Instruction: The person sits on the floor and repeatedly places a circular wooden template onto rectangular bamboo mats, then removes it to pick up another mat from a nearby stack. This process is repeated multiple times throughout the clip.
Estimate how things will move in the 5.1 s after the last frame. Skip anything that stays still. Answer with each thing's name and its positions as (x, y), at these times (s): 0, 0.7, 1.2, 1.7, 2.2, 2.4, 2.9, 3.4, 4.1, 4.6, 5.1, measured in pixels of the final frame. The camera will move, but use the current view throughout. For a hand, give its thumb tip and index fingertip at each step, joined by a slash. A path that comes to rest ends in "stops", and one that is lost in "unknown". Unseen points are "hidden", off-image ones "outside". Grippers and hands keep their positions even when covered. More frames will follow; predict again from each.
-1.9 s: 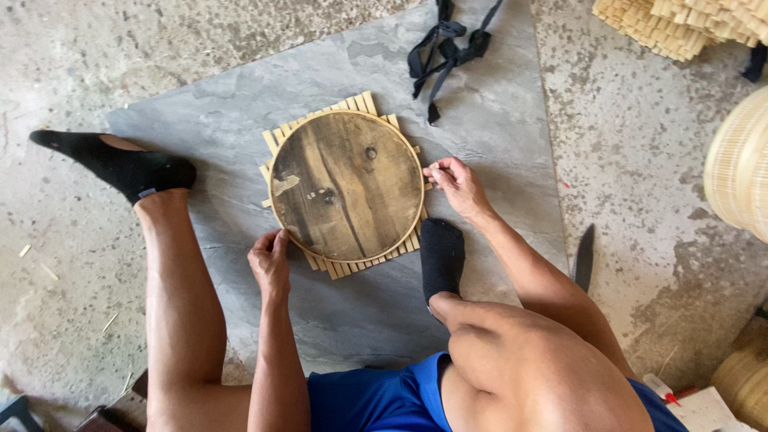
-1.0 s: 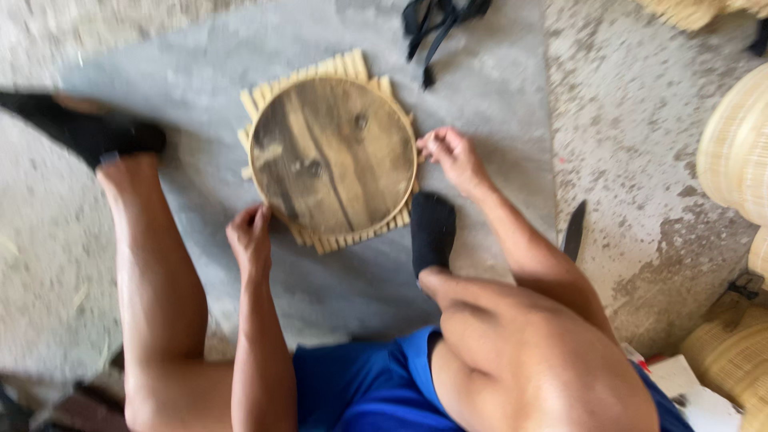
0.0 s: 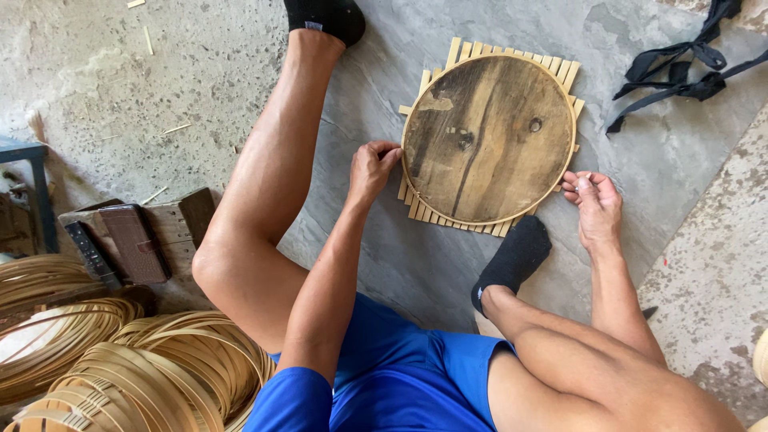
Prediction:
round wooden template: (488, 139) (493, 140) (492, 137) (493, 137) (497, 134) (499, 135) (475, 131) (460, 135) (466, 131) (464, 131) (471, 136)
small blue marking pen: (583, 180) (589, 181) (587, 178) (587, 180) (591, 172) (593, 172) (607, 157) (505, 78) hidden hidden hidden
left hand: (399, 149)/(397, 145) (405, 148)/(402, 144) (401, 146)/(401, 142) (401, 147)/(400, 144) (409, 145)/(407, 142) (412, 146)/(411, 144) (440, 158)/(447, 140) (463, 146)/(471, 109) (468, 145)/(467, 106) (467, 139)/(469, 98) (469, 147)/(473, 101)
right hand: (583, 178)/(580, 174) (587, 180)/(582, 177) (586, 178)/(581, 175) (587, 177)/(582, 174) (593, 175)/(587, 171) (595, 174)/(588, 171) (609, 161)/(608, 151) (514, 87)/(506, 75) (388, 96)/(388, 92) (406, 70)/(403, 74) (446, 57)/(445, 51)

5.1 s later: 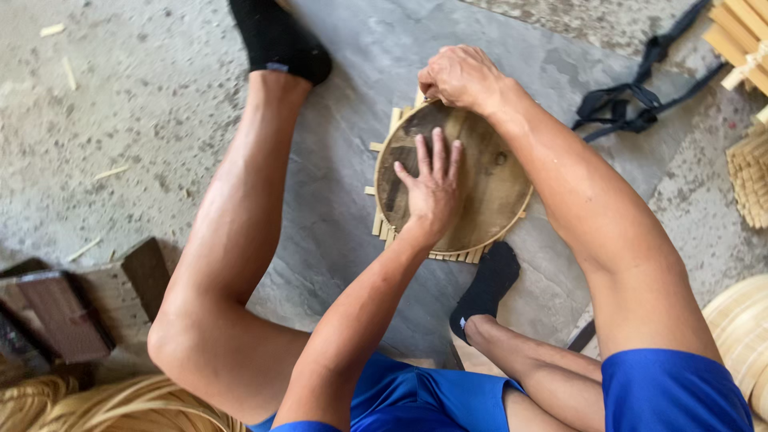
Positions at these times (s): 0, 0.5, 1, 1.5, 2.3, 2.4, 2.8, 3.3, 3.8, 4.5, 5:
small blue marking pen: hidden (504, 100) (541, 145) (540, 187) (533, 234) (523, 243) (480, 240) (421, 236) (361, 232) (389, 238) (456, 257)
left hand: (453, 185)/(455, 141) (449, 190)/(462, 147) (448, 213)/(458, 151) (450, 218)/(458, 150) (450, 192)/(463, 142) (446, 184)/(453, 140) (453, 180)/(458, 141) (452, 172)/(457, 129) (455, 175)/(459, 130) (444, 174)/(452, 132) (445, 180)/(447, 135)
right hand: (430, 97)/(428, 90) (507, 101)/(511, 96) (543, 147)/(550, 146) (544, 186)/(547, 186) (535, 235)/(540, 234) (519, 248)/(521, 241) (376, 235)/(373, 225) (353, 204)/(354, 194) (363, 237)/(358, 225) (386, 254)/(382, 242) (464, 268)/(453, 260)

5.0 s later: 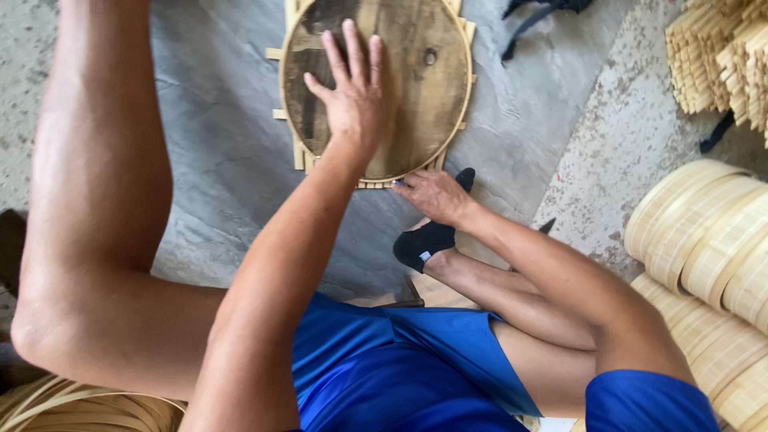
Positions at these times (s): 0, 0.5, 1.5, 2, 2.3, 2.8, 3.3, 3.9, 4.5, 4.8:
round wooden template: (376, 78) (390, 82) (405, 103) (388, 56) outside outside outside outside (488, 106) (545, 137)
pale bamboo slat mat: (373, 79) (373, 79) (397, 103) (383, 58) outside outside outside outside stops
small blue marking pen: (400, 184) (451, 160) (475, 112) (499, 103) (483, 127) (484, 138) (482, 147) (490, 134) (516, 129) (571, 165)
left hand: (378, 91)/(374, 31) (368, 98)/(380, 37) (310, 96)/(291, 92) (273, 61)/(274, 63) outside outside outside outside (392, 38)/(391, 50) outside/(566, 17)
right hand: (409, 195)/(397, 187) (465, 167)/(447, 166) (471, 116)/(468, 107) (488, 102)/(486, 93) (477, 125)/(471, 119) (477, 136)/(472, 131) (477, 141)/(470, 136) (487, 132)/(479, 126) (516, 139)/(510, 131) (566, 168)/(561, 161)

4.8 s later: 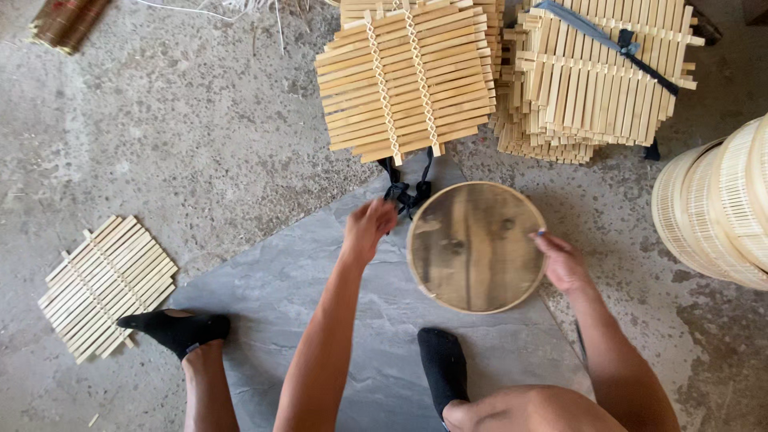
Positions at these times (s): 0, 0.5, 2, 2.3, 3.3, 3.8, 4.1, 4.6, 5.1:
round wooden template: (476, 247) (513, 246) (534, 233) (534, 233) (535, 216) (550, 217) (533, 215) (365, 309) (370, 308)
golden bamboo slat mat: (406, 80) (386, 82) (343, 271) (370, 314) (370, 307) stops
small blue marking pen: (540, 233) (567, 228) (472, 238) (436, 280) (595, 248) (614, 265) (598, 260) (437, 299) (445, 299)
left hand: (378, 205)/(389, 210) (370, 149)/(369, 157) (280, 307)/(290, 303) (309, 338)/(309, 339) (471, 243)/(466, 240) (485, 229)/(481, 226) (483, 243)/(484, 245) (339, 373)/(342, 370) (346, 372)/(349, 371)
right hand: (536, 240)/(530, 236) (559, 228)/(564, 227) (474, 244)/(468, 242) (437, 283)/(434, 279) (591, 251)/(597, 248) (608, 265)/(613, 264) (590, 253)/(589, 254) (430, 304)/(431, 300) (441, 301)/(443, 301)

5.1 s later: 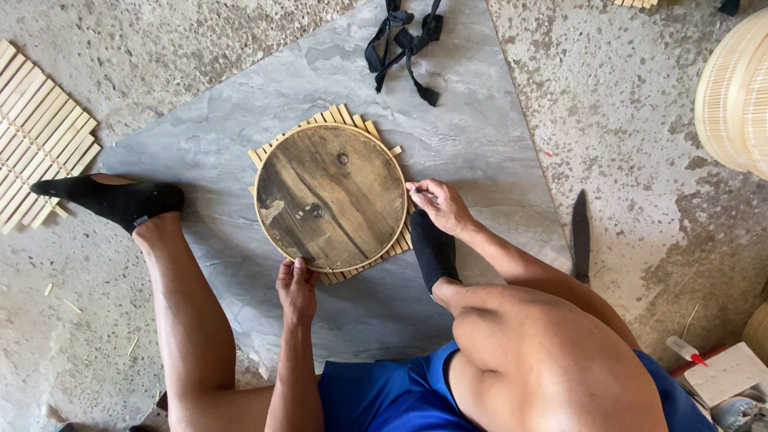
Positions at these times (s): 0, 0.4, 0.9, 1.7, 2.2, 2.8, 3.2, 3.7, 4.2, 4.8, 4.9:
small blue marking pen: (418, 191) (417, 193) (419, 181) (427, 176) (432, 173) (432, 172) (434, 174) (441, 169) (461, 162) (349, 185) (285, 204)
left hand: (297, 260)/(300, 259) (287, 255)/(291, 254) (280, 252)/(279, 251) (280, 249)/(281, 248) (273, 247)/(277, 245) (276, 247)/(277, 243) (274, 247)/(276, 244) (256, 256)/(261, 256) (370, 225)/(329, 180) (362, 208)/(332, 173) (352, 205)/(328, 174)
right hand: (414, 193)/(414, 192) (415, 197)/(415, 197) (414, 187)/(412, 188) (421, 184)/(415, 184) (431, 179)/(427, 179) (431, 179)/(427, 179) (433, 180)/(427, 178) (438, 173)/(433, 173) (458, 170)/(452, 168) (357, 182)/(349, 175) (290, 200)/(284, 194)

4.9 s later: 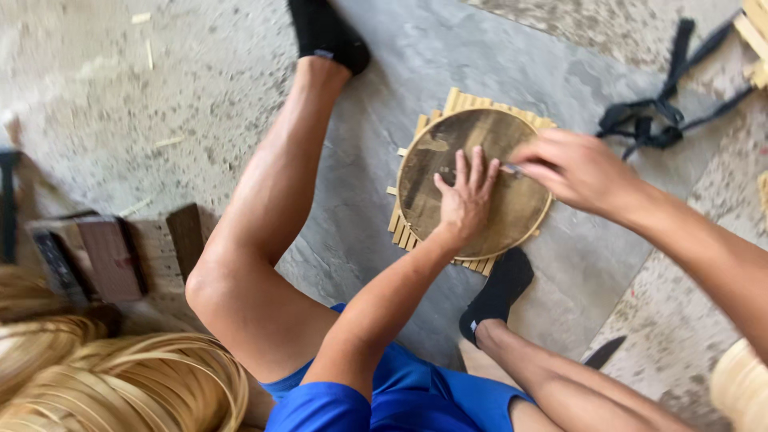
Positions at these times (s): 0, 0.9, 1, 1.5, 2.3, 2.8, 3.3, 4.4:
round wooden template: (475, 184) (485, 174) (485, 174) (495, 176) (493, 176) (485, 184) stops
small blue marking pen: (511, 169) (536, 140) (622, 175) (586, 228) (576, 226) stops
left hand: (484, 196)/(495, 157) (461, 187)/(463, 168) (424, 184)/(416, 167) (414, 172)/(411, 172) (413, 175)/(412, 173) (410, 186)/(405, 182) stops
right hand: (524, 172)/(518, 161) (546, 143)/(541, 131) (624, 182)/(619, 171) (586, 229)/(580, 225) (584, 226)/(578, 222) (584, 231)/(572, 229) (584, 232)/(572, 231) (578, 229)/(568, 230)

